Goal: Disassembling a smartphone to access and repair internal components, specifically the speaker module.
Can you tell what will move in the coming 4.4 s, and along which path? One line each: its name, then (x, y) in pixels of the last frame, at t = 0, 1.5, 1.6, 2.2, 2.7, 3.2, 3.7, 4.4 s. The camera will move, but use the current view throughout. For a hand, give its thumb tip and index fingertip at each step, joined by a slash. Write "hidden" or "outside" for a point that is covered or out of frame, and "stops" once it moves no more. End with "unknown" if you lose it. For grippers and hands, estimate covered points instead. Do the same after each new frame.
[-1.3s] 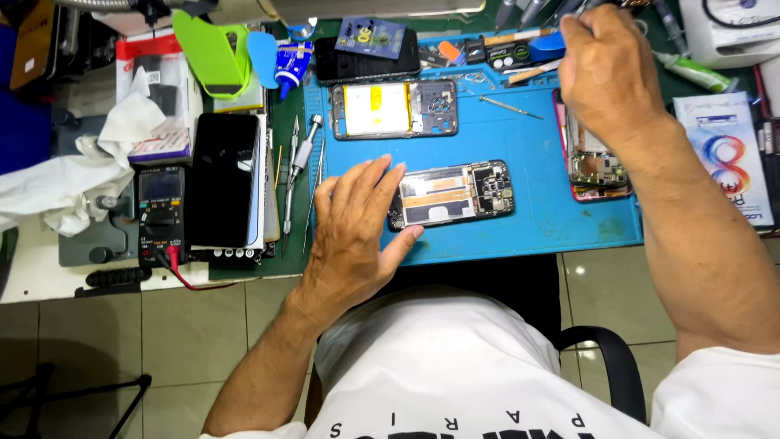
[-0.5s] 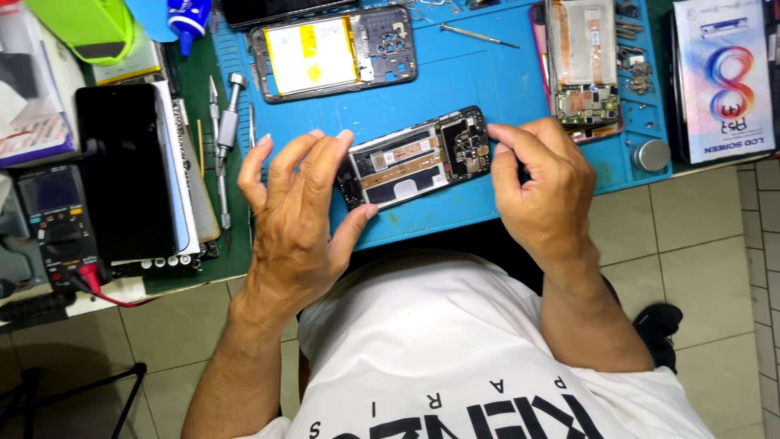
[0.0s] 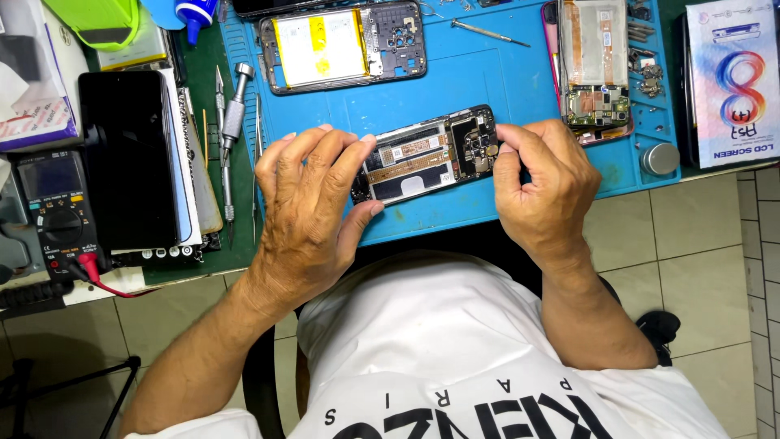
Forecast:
left hand: (377, 199)/(365, 143) (414, 190)/(368, 113) (414, 190)/(371, 120) (418, 198)/(373, 129) stops
right hand: (515, 145)/(498, 132) (535, 146)/(515, 134) (536, 146)/(514, 138) (502, 160)/(466, 158) (529, 153)/(501, 157) (515, 167)/(488, 175) (509, 179)/(477, 191) (507, 179)/(480, 188)

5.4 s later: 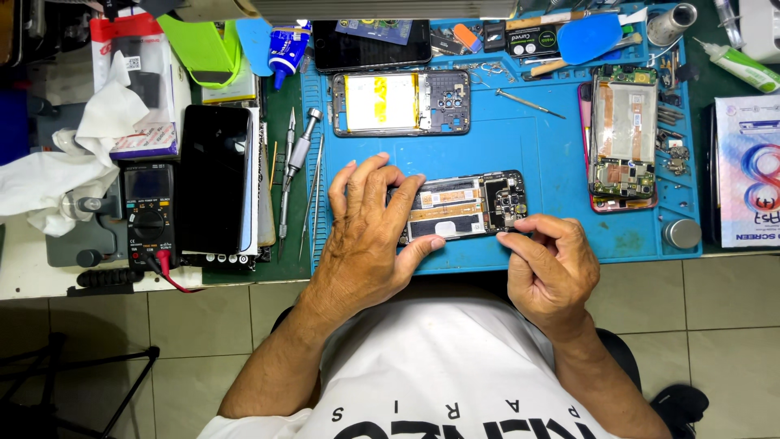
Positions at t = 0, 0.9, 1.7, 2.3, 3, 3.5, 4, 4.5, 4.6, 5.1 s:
left hand: (445, 242)/(420, 182) (435, 245)/(408, 183) (436, 248)/(406, 184) (444, 239)/(424, 180) (446, 238)/(432, 179) (430, 244)/(406, 171) (413, 239)/(391, 179) (466, 265)/(448, 191) (493, 274)/(481, 192) (494, 256)/(471, 183)
right hand: (526, 233)/(501, 236) (528, 232)/(498, 236) (530, 234)/(499, 234) (531, 241)/(513, 240) (547, 250)/(527, 247) (577, 236)/(550, 234) (539, 227)/(524, 216) (525, 230)/(496, 223) stops

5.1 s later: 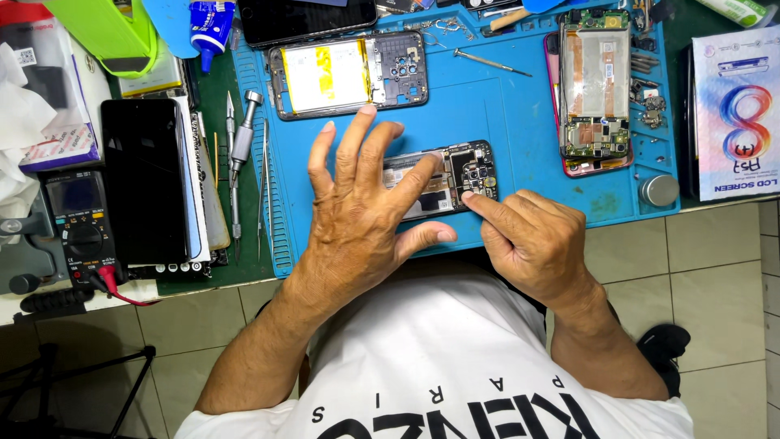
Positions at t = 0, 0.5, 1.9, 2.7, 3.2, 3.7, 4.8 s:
left hand: (462, 238)/(433, 159) (472, 233)/(448, 163) (400, 215)/(365, 150) (400, 222)/(367, 154) (397, 225)/(364, 167) (396, 225)/(367, 179) (391, 218)/(365, 177)
right hand: (500, 202)/(469, 197) (499, 200)/(468, 197) (535, 169)/(512, 159) (628, 125)/(614, 110) outside outside outside

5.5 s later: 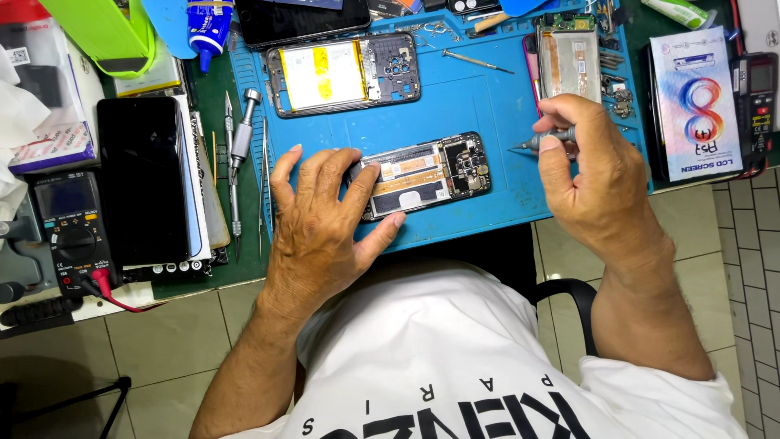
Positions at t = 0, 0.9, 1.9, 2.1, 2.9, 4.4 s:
silver precision screwdriver with thick grip: (563, 138) (544, 170) (490, 178) (473, 184) (469, 174) (504, 95)
left hand: (398, 215)/(374, 171) (398, 214)/(374, 171) (396, 213)/(374, 171) (398, 215)/(373, 173) (397, 216)/(372, 157) (429, 166)/(403, 112)
right hand: (549, 141)/(550, 103) (521, 174)/(554, 131) (464, 195)/(506, 191) (480, 195)/(478, 180) (482, 202)/(475, 163) (495, 91)/(503, 82)

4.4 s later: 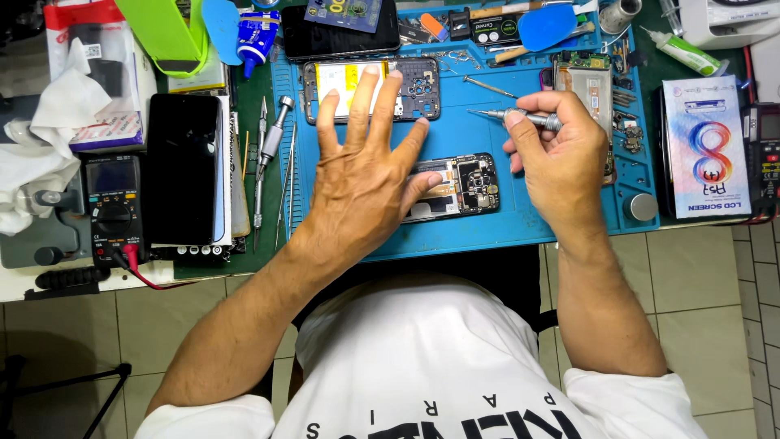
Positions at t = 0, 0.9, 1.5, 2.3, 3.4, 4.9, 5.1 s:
silver precision screwdriver with thick grip: (518, 117) (514, 117) (515, 113) (462, 64) (531, 131) (522, 117) (522, 117)
left hand: (442, 176)/(422, 124) (437, 179)/(413, 129) (440, 170)/(411, 131) (377, 100)/(409, 64) (414, 209)/(384, 161) (412, 236)/(376, 172) (412, 235)/(376, 173)
right hand: (510, 113)/(517, 105) (507, 114)/(514, 107) (506, 109)/(513, 100) (450, 58)/(453, 53) (529, 134)/(542, 137) (569, 174)/(502, 152) (565, 180)/(500, 153)

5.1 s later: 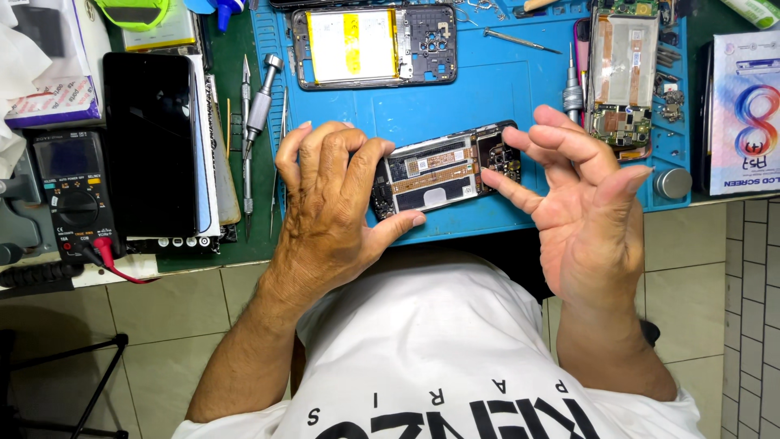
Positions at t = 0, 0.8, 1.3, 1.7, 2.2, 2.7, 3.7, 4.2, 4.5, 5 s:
right hand: (640, 176)/(538, 131) (647, 176)/(544, 132) (642, 164)/(545, 127) (641, 167)/(550, 116) (582, 207)/(523, 126) (601, 167)/(535, 109) (607, 142)/(531, 105) (618, 112)/(532, 91) (657, 105)/(554, 91) (614, 108)/(530, 87)

